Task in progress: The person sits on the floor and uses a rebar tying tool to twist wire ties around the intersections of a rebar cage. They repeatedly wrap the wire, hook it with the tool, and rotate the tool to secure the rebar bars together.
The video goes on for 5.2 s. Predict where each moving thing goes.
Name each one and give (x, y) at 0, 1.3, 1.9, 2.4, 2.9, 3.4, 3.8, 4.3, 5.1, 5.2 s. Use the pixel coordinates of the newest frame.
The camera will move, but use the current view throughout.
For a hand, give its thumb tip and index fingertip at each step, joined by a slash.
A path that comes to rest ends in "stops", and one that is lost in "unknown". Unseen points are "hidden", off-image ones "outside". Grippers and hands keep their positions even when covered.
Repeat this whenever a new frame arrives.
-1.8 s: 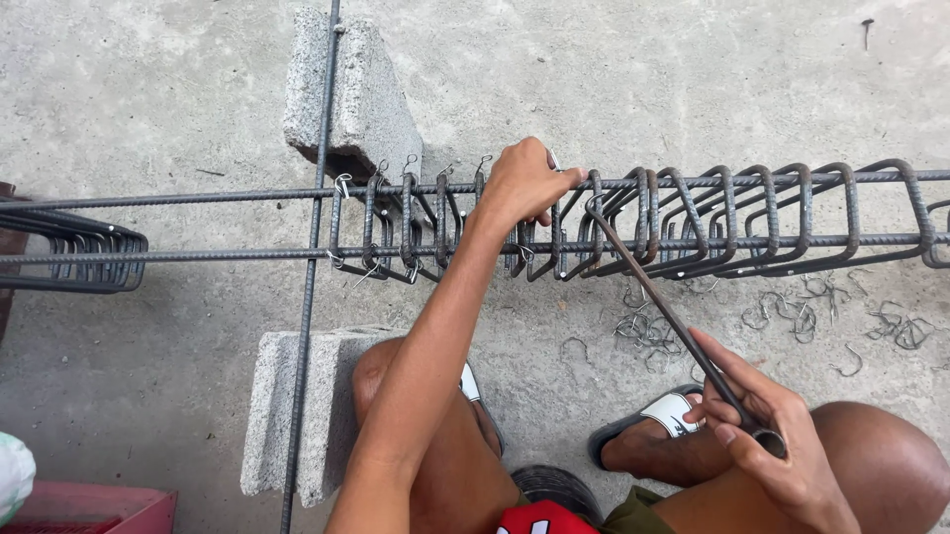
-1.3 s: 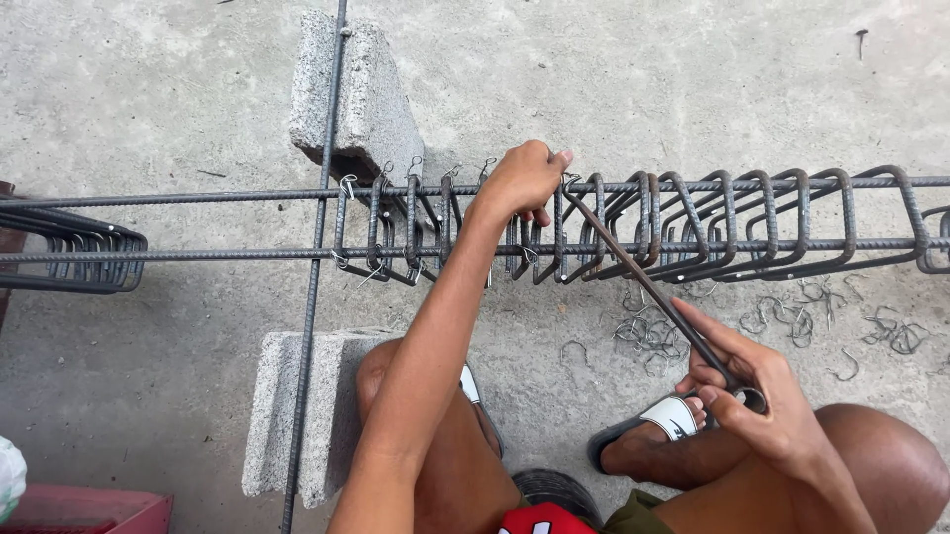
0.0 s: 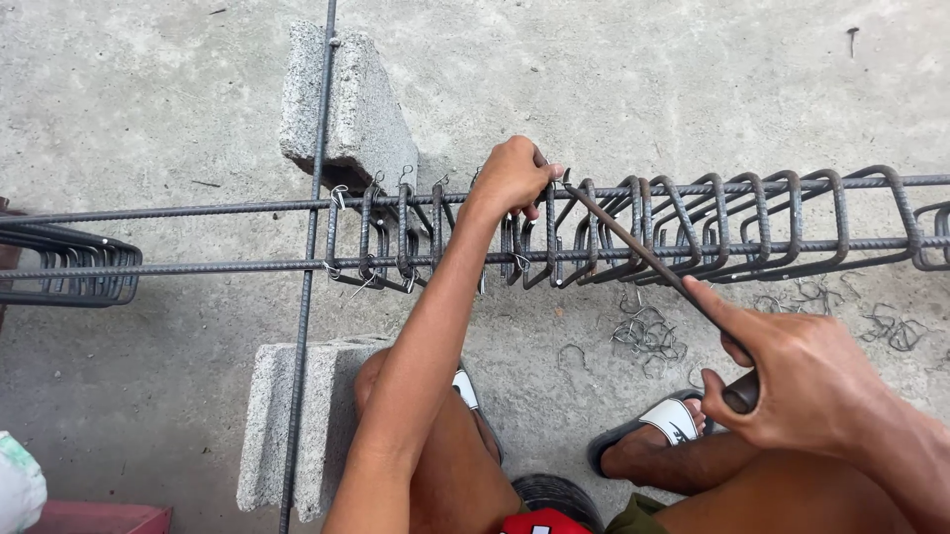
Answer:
hooked metal rebar tying tool: (656, 267) (682, 306) (739, 221) (704, 217) (625, 255) (559, 263) (550, 265) (550, 267) (528, 268) (529, 274)
left hand: (559, 177)/(544, 188) (587, 188)/(548, 199) (667, 362)/(649, 358) (582, 359)/(583, 353) (560, 348)/(559, 346) (587, 344)/(575, 360) (580, 352)/(568, 355) (581, 354)/(569, 353) (577, 341)/(570, 347) (576, 343)/(570, 350)
right hand: (709, 381)/(696, 273) (726, 405)/(718, 320) (740, 308)/(768, 230) (700, 323)/(730, 242) (615, 340)/(637, 287) (549, 343)/(571, 294) (547, 347)/(565, 293) (548, 348)/(565, 297) (526, 346)/(541, 296) (528, 353)/(545, 298)

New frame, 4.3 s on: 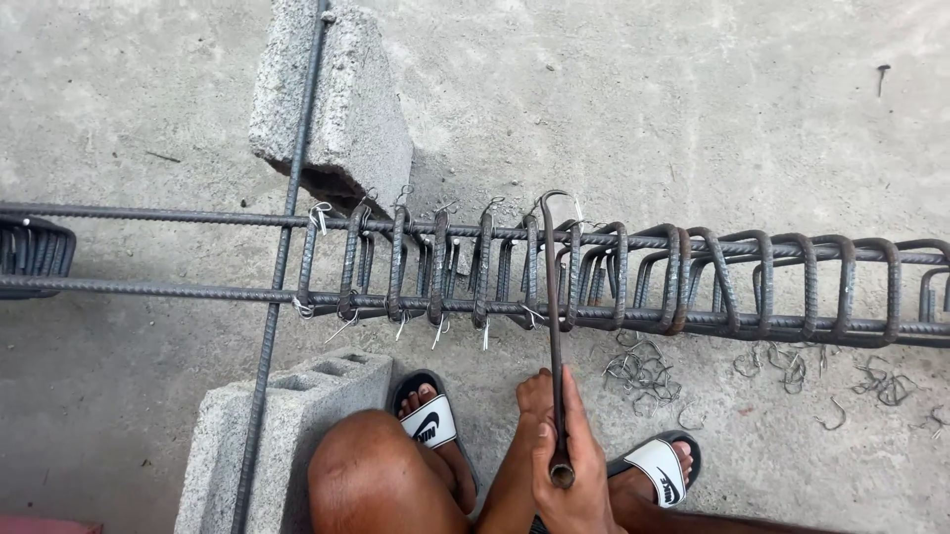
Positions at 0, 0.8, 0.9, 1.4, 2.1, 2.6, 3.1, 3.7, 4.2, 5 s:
hooked metal rebar tying tool: (555, 332) (532, 345) (532, 354) (618, 364) (580, 349) (554, 332) (571, 337) (675, 316) (804, 274) (824, 296)
bent wire tie: hidden hidden hidden hidden (442, 198) (450, 194) (448, 197) (472, 195) (555, 233) (683, 360)
left hand: (566, 390)/(553, 388) (564, 380)/(556, 385) (563, 382)/(555, 389) (525, 433)/(519, 439) (423, 252)/(417, 267) (436, 246)/(422, 270) (434, 261)/(424, 277) (460, 252)/(442, 271) (546, 282)/(536, 305) (686, 402)/(668, 407)
right hand: (543, 432)/(570, 373) (519, 442)/(543, 377) (521, 450)/(548, 382) (600, 467)/(625, 402) (546, 447)/(585, 388) (532, 429)/(559, 367) (541, 425)/(574, 371) (639, 421)/(681, 358) (745, 388)/(824, 310) (712, 395)/(692, 361)

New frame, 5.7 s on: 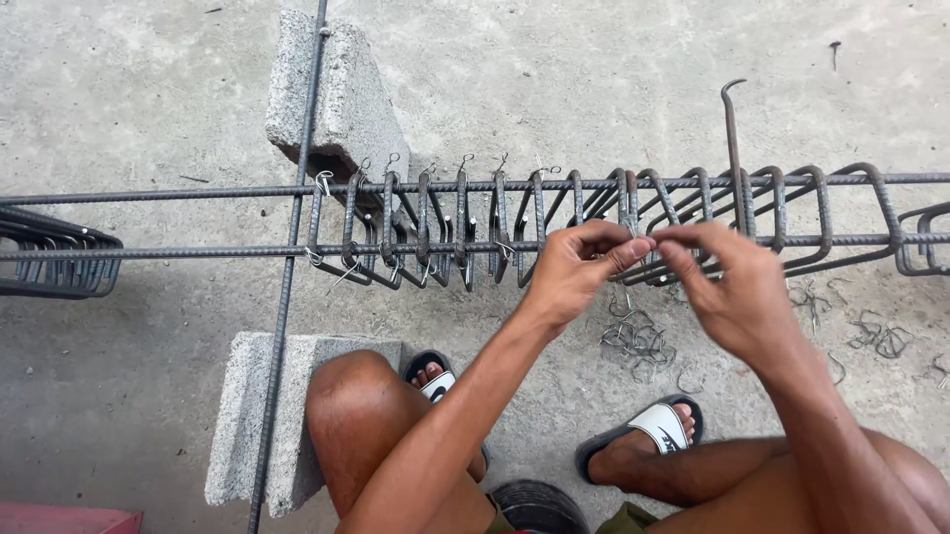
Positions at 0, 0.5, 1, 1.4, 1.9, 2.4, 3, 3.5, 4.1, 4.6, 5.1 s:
bent wire tie: (650, 245) (646, 249) (648, 278) (648, 271) (647, 269) (651, 268) (654, 296) (637, 295) (630, 289) (626, 277) (616, 276)
left hand: (643, 254)/(639, 247) (601, 214)/(584, 232) (637, 271)/(614, 305) (642, 263)/(621, 303) (638, 262)/(633, 297) (635, 258)/(615, 298) (643, 293)/(619, 323) (624, 295)/(605, 326) (612, 293)/(604, 309) (605, 277)/(597, 306) (600, 281)/(593, 300)
right hand: (665, 250)/(662, 241) (659, 282)/(636, 282) (682, 285)/(645, 314) (665, 271)/(635, 300) (669, 274)/(639, 291) (674, 262)/(684, 325) (662, 293)/(685, 341) (647, 296)/(642, 319) (636, 285)/(654, 313) (645, 279)/(652, 303) (617, 293)/(633, 302)

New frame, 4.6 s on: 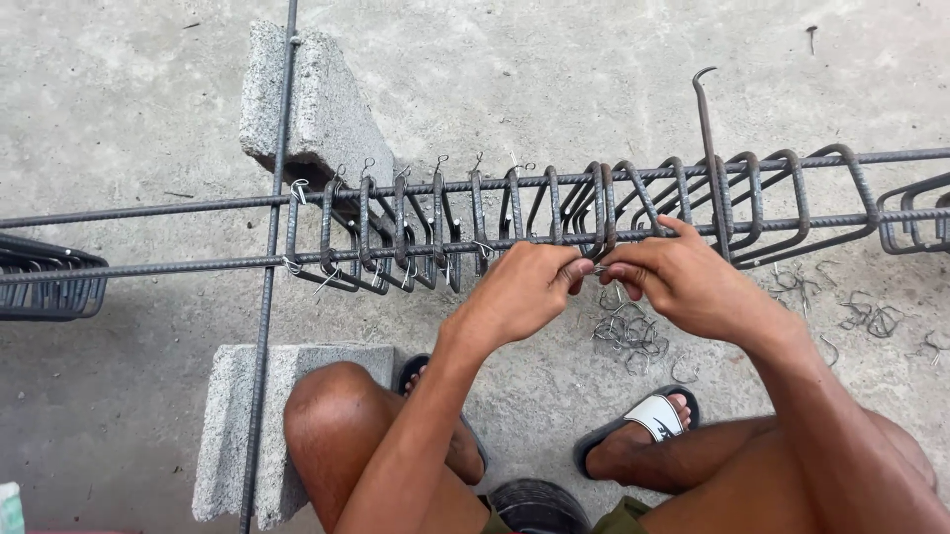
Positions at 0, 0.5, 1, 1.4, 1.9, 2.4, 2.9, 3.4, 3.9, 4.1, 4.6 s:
bent wire tie: (597, 268) (589, 267) (585, 261) (582, 256) (583, 248) (583, 241) (577, 239) (574, 267) (583, 236) stops
left hand: (574, 269)/(569, 298) (572, 273)/(566, 293) (578, 267)/(578, 271) (577, 239)/(563, 273) (591, 245)/(581, 274) (562, 219)/(558, 265) (551, 218)/(547, 270) (557, 247)/(533, 292) (553, 219)/(550, 254) (551, 214)/(549, 257) (547, 219)/(548, 267)
right hand: (616, 269)/(626, 293) (590, 285)/(608, 293) (596, 268)/(609, 286) (590, 261)/(597, 264) (592, 262)/(603, 275) (596, 252)/(602, 244) (594, 241)/(604, 235) (600, 288)/(588, 283) (619, 255)/(611, 237) (612, 226)/(618, 224) (617, 208)/(619, 212)

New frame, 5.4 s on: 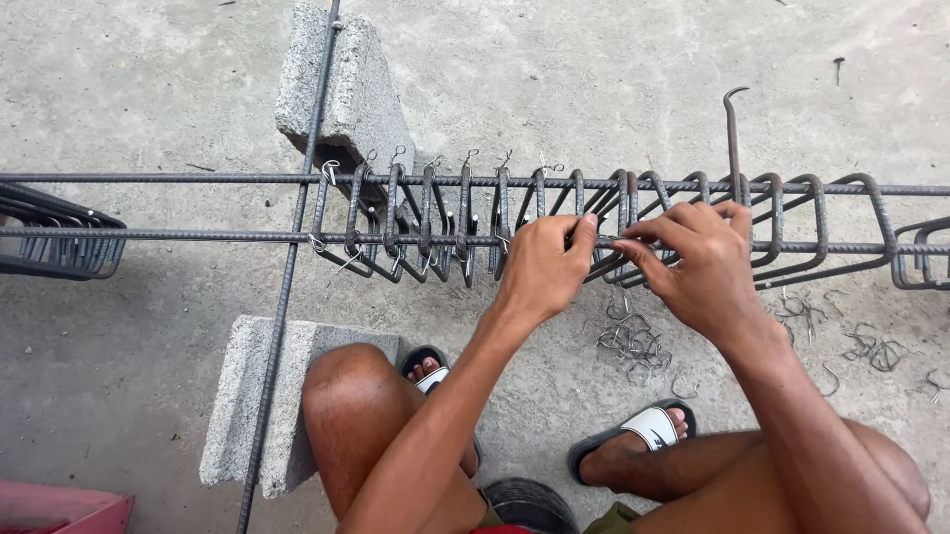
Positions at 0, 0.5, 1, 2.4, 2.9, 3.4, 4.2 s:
bent wire tie: (607, 240) (620, 260) (622, 275) (654, 289) (667, 333) (654, 273) (637, 282)
left hand: (589, 220)/(577, 266) (615, 250)/(576, 275) (616, 262)/(572, 287) (638, 288)/(603, 311) (653, 330)/(622, 351) (633, 267)/(633, 308) (624, 278)/(618, 311)
right hand: (619, 238)/(630, 235) (624, 273)/(612, 274) (631, 294)/(620, 309) (687, 304)/(670, 305) (700, 331)/(688, 339) (700, 279)/(679, 272) (663, 291)/(660, 283)

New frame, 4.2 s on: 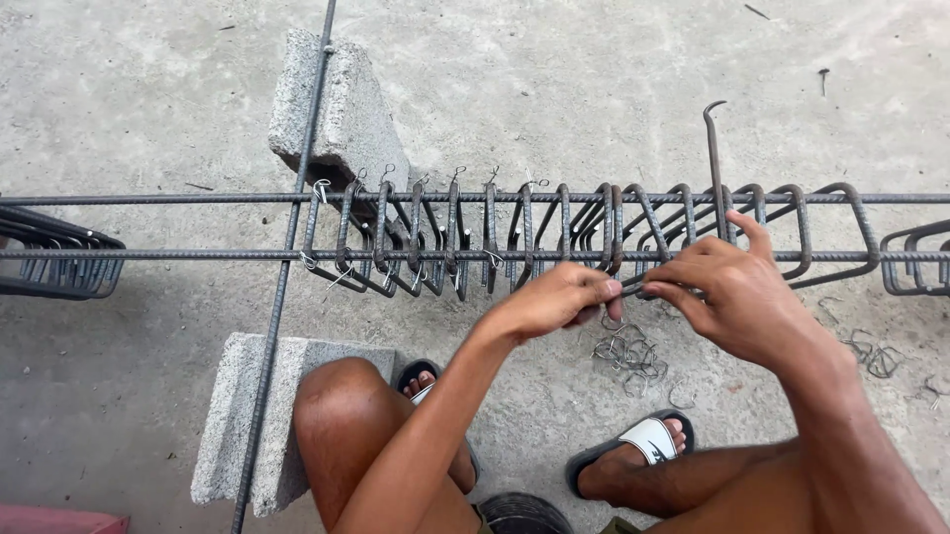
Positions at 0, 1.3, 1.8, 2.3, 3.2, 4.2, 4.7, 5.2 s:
bent wire tie: (632, 288) (610, 271) (606, 256) (597, 313) (607, 324) (587, 307) (557, 275) (553, 264)
left hand: (618, 285)/(614, 317) (596, 268)/(574, 294) (594, 252)/(575, 279) (578, 303)/(571, 337) (586, 311)/(564, 348) (513, 210)/(506, 221) (513, 234)/(517, 227) (527, 228)/(526, 227)
right hand: (658, 297)/(655, 289) (618, 268)/(632, 279) (617, 257)/(631, 265) (611, 325)/(615, 354) (632, 326)/(609, 339) (597, 319)/(592, 322) (567, 286)/(561, 283) (557, 276)/(548, 293)

